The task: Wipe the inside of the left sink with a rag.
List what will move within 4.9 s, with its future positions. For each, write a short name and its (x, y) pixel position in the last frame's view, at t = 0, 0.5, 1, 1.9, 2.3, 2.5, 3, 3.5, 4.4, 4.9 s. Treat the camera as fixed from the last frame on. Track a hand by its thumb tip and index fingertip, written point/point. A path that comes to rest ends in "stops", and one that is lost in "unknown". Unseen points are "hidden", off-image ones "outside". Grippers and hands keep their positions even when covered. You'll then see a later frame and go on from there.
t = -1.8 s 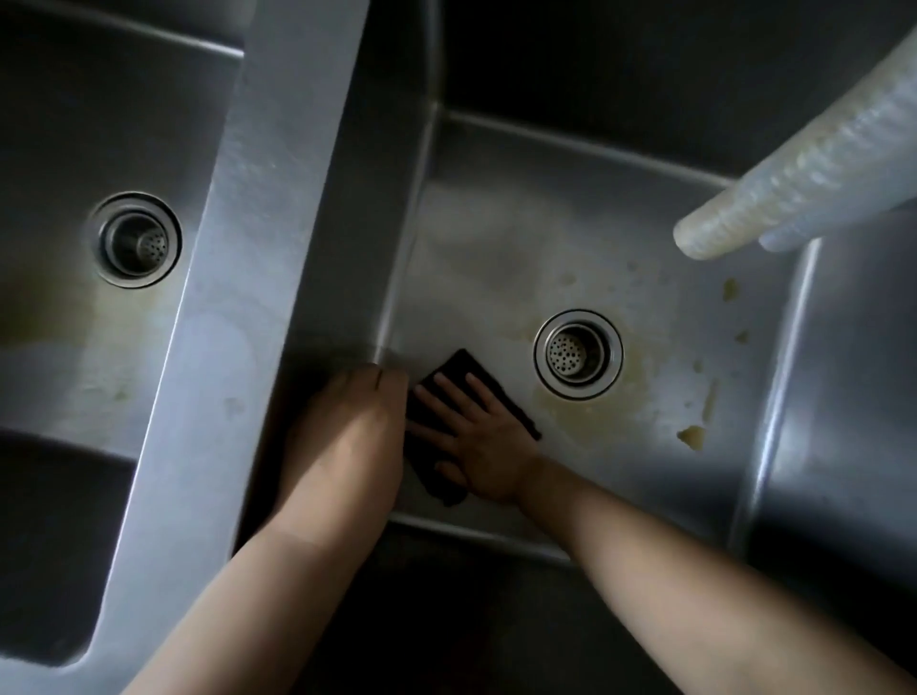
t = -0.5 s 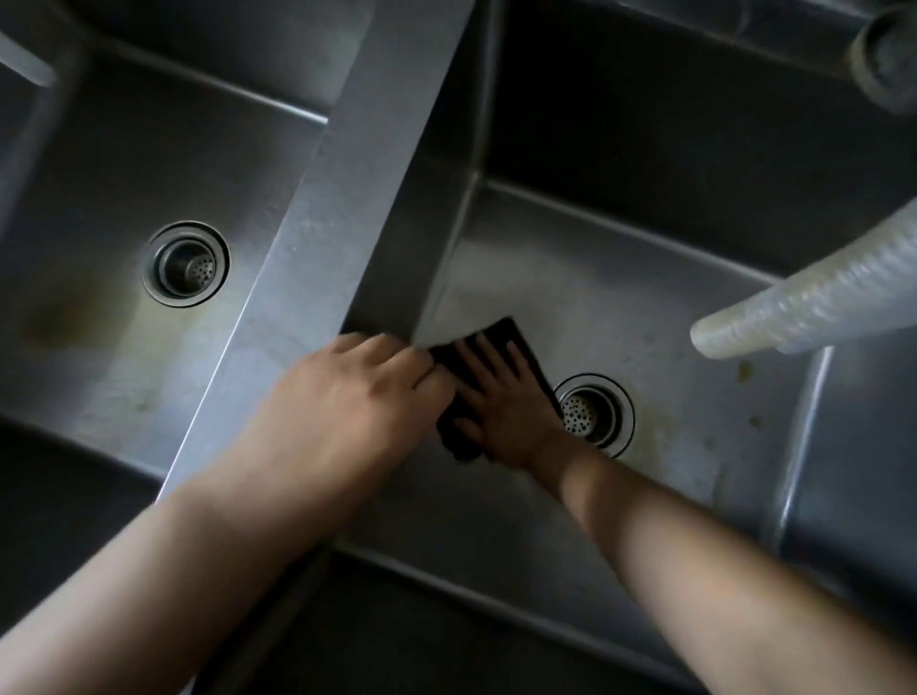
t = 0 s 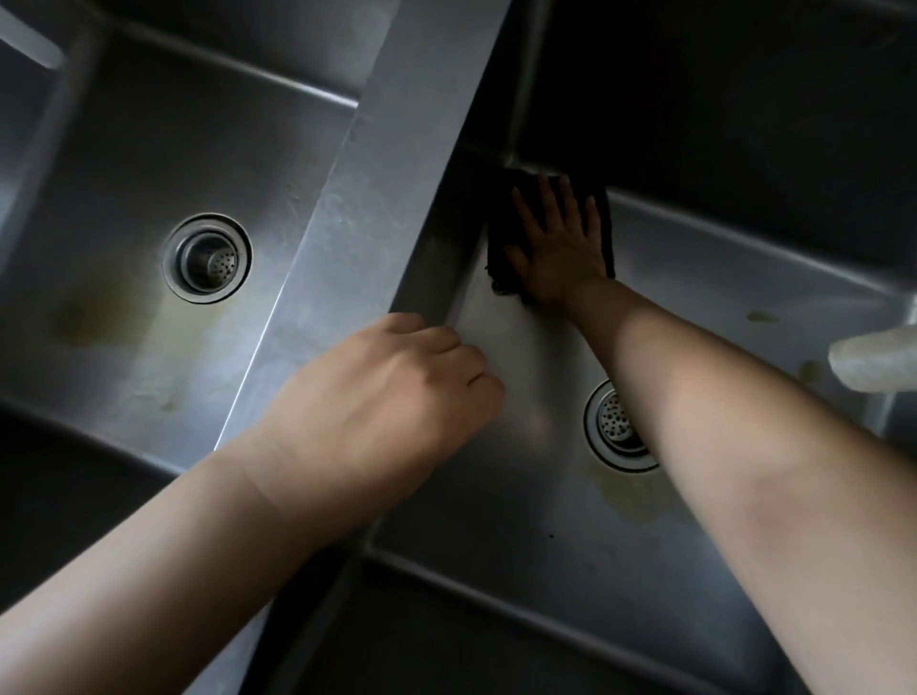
dark brown rag: (550, 236) (515, 365) (500, 540) (626, 340) (716, 433) (677, 509) (632, 553) (703, 386) (709, 283) (827, 374)
left hand: (446, 394)/(461, 407) (449, 412)/(469, 407) (416, 404)/(446, 399) (491, 463)/(500, 399) (483, 468)/(501, 402) (483, 469)/(499, 401) (482, 470)/(496, 403) (482, 468)/(495, 400) (483, 446)/(492, 398) (481, 467)/(497, 401)
right hand: (508, 245)/(519, 190) (457, 393)/(469, 328) (491, 595)/(460, 534) (590, 360)/(598, 301) (673, 449)/(694, 391) (630, 535)/(651, 478) (617, 612)/(599, 532) (649, 401)/(684, 345) (668, 302)/(686, 246) (773, 379)/(822, 333)

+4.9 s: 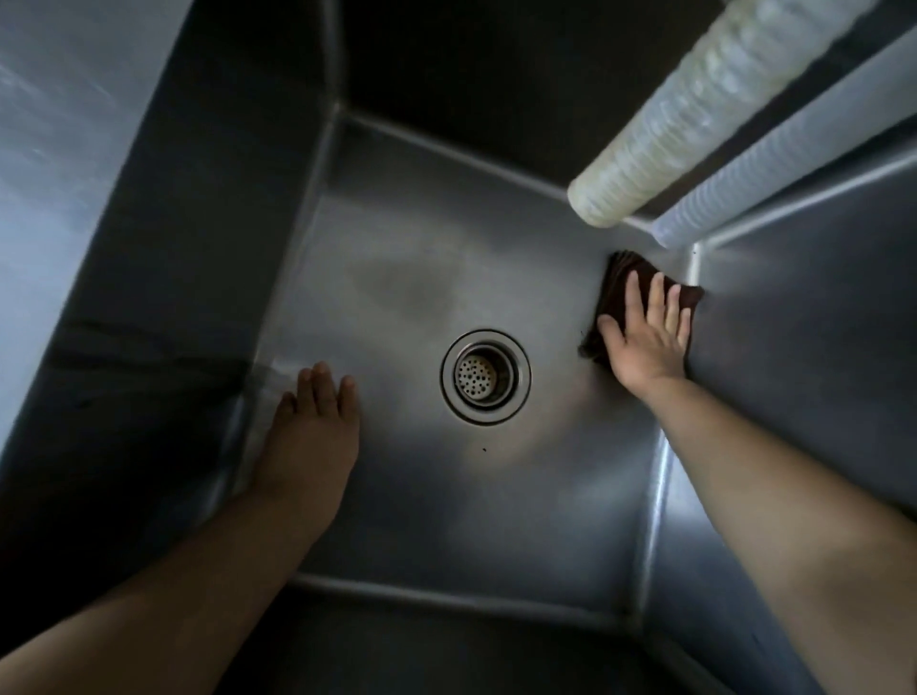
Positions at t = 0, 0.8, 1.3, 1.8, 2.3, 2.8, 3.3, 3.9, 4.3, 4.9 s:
dark brown rag: (640, 311) (608, 457) (648, 270) (640, 364) (576, 477) (508, 464) (576, 471) (625, 573) (623, 581) (395, 562)
left hand: (331, 440)/(342, 365) (405, 439)/(427, 370) (400, 421)/(419, 361) (398, 451)/(419, 372) (402, 447)/(423, 373) (402, 447)/(423, 373) (399, 472)/(422, 376) (402, 479)/(427, 379) (395, 475)/(420, 379) (399, 469)/(421, 376)
right hand: (602, 321)/(635, 277) (552, 456)/(598, 406) (609, 266)/(648, 226) (602, 370)/(630, 322) (523, 487)/(568, 424) (454, 487)/(485, 418) (548, 508)/(558, 440) (604, 608)/(600, 561) (603, 606)/(607, 558) (383, 568)/(374, 527)

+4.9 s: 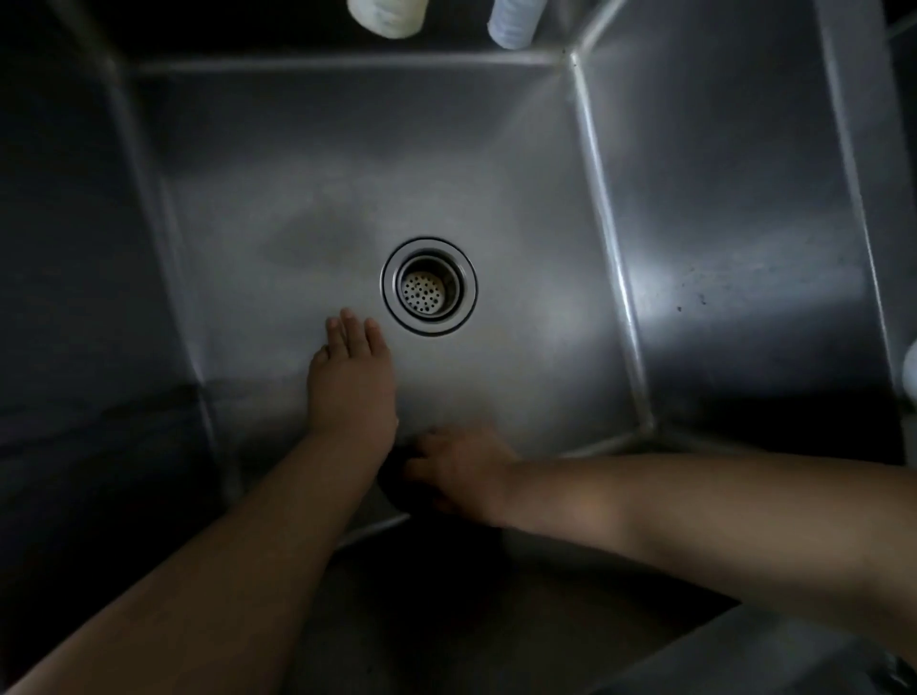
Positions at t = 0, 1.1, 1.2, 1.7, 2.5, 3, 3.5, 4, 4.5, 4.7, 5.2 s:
dark brown rag: (427, 479) (443, 277) (445, 275) (450, 283) (460, 268) (452, 283) (515, 216) (377, 189) (467, 390) (515, 302) (374, 152)
left hand: (391, 404)/(365, 312) (415, 380)/(412, 283) (415, 381)/(411, 282) (415, 382)/(408, 284) (416, 381)/(413, 285) (414, 383)/(410, 287) (412, 380)/(385, 277) (409, 374)/(331, 273) (339, 401)/(263, 318) (346, 426)/(279, 331) (331, 424)/(266, 334)
right hand: (418, 489)/(395, 461) (437, 313)/(413, 280) (435, 309)/(420, 277) (439, 310)/(431, 293) (441, 298)/(427, 268) (432, 316)/(423, 295) (526, 225)/(508, 197) (358, 218)/(331, 164) (498, 429)/(450, 396) (519, 338)/(487, 285) (351, 185)/(345, 119)

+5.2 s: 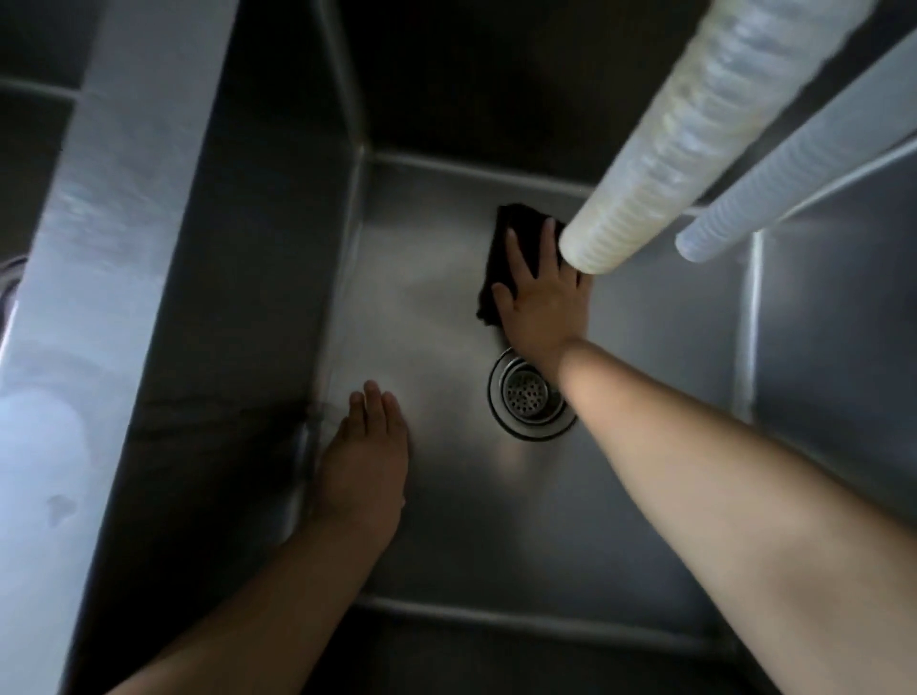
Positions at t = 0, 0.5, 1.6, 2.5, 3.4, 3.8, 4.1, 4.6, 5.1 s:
dark brown rag: (527, 264) (421, 222) (673, 417) (430, 282) (383, 547) (559, 536) (442, 410) (626, 375) (420, 499)
left hand: (396, 487)/(378, 386) (385, 459)/(376, 383) (390, 473)/(383, 391) (248, 413)/(279, 382) (232, 413)/(248, 412) (233, 407)/(235, 415) (228, 400)/(231, 409) (225, 402)/(217, 414) (220, 403)/(218, 408)
right hand: (497, 285)/(514, 231) (401, 249)/(398, 197) (636, 430)/(668, 377) (384, 309)/(396, 244) (407, 604)/(357, 572) (578, 593)/(527, 529) (428, 457)/(404, 384) (595, 409)/(605, 344) (420, 552)/(383, 492)

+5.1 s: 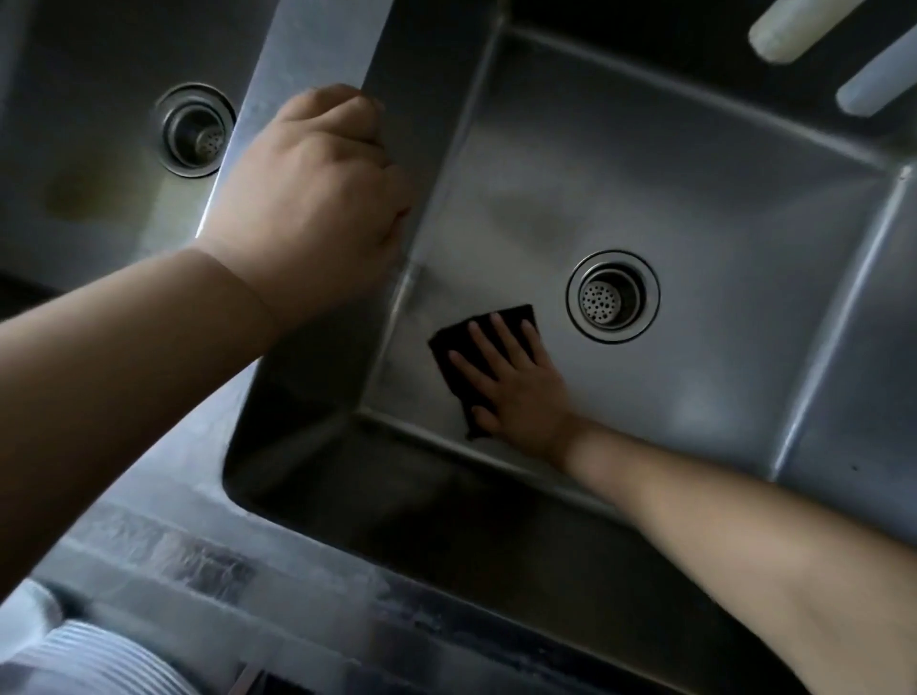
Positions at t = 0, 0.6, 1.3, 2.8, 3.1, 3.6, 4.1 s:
dark brown rag: (487, 365) (484, 417) (750, 281) (567, 365) (582, 252) (679, 372) (528, 244)
left hand: (397, 183)/(382, 199) (409, 199)/(385, 226) (486, 386)/(512, 370) (473, 307)/(477, 288) (483, 306)/(483, 292) (486, 308)/(488, 299) (487, 305)/(486, 289)
right hand: (478, 408)/(457, 351) (496, 462)/(459, 424) (702, 296)/(740, 240) (531, 383)/(565, 327) (534, 265)/(577, 215) (636, 386)/(670, 343) (493, 279)/(501, 220)

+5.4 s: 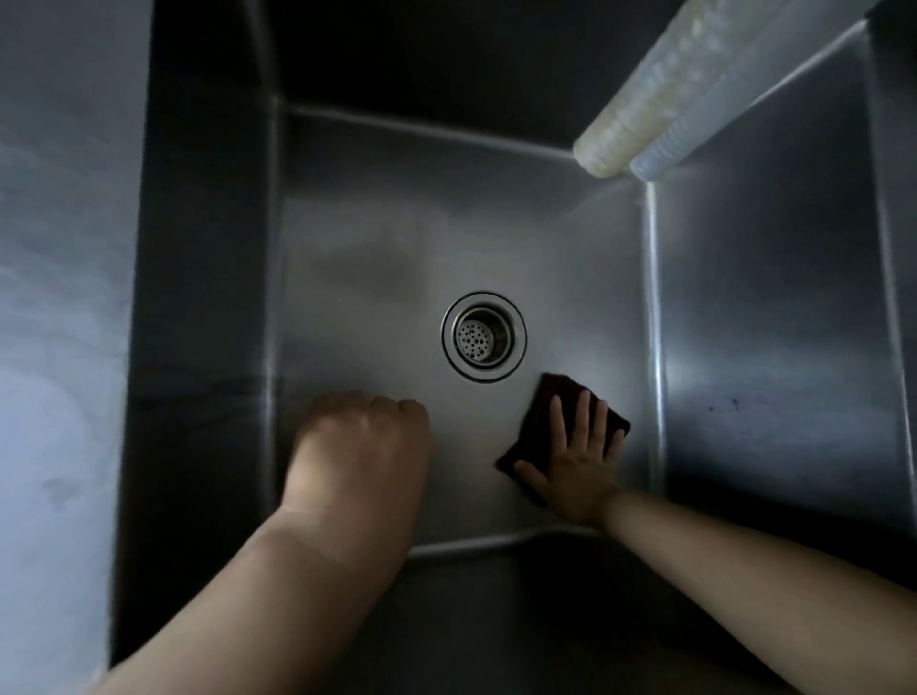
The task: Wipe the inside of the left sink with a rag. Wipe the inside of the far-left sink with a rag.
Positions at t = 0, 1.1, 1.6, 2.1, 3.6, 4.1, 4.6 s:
dark brown rag: (563, 437) (458, 213) (414, 411) (550, 411) hidden hidden outside
left hand: (415, 432)/(415, 415) (401, 408)/(398, 402) (358, 392)/(341, 378) (383, 390)/(375, 381) unknown
right hand: (515, 459)/(559, 396) (414, 244)/(424, 186) (407, 471)/(375, 412) (572, 437)/(527, 397) unknown

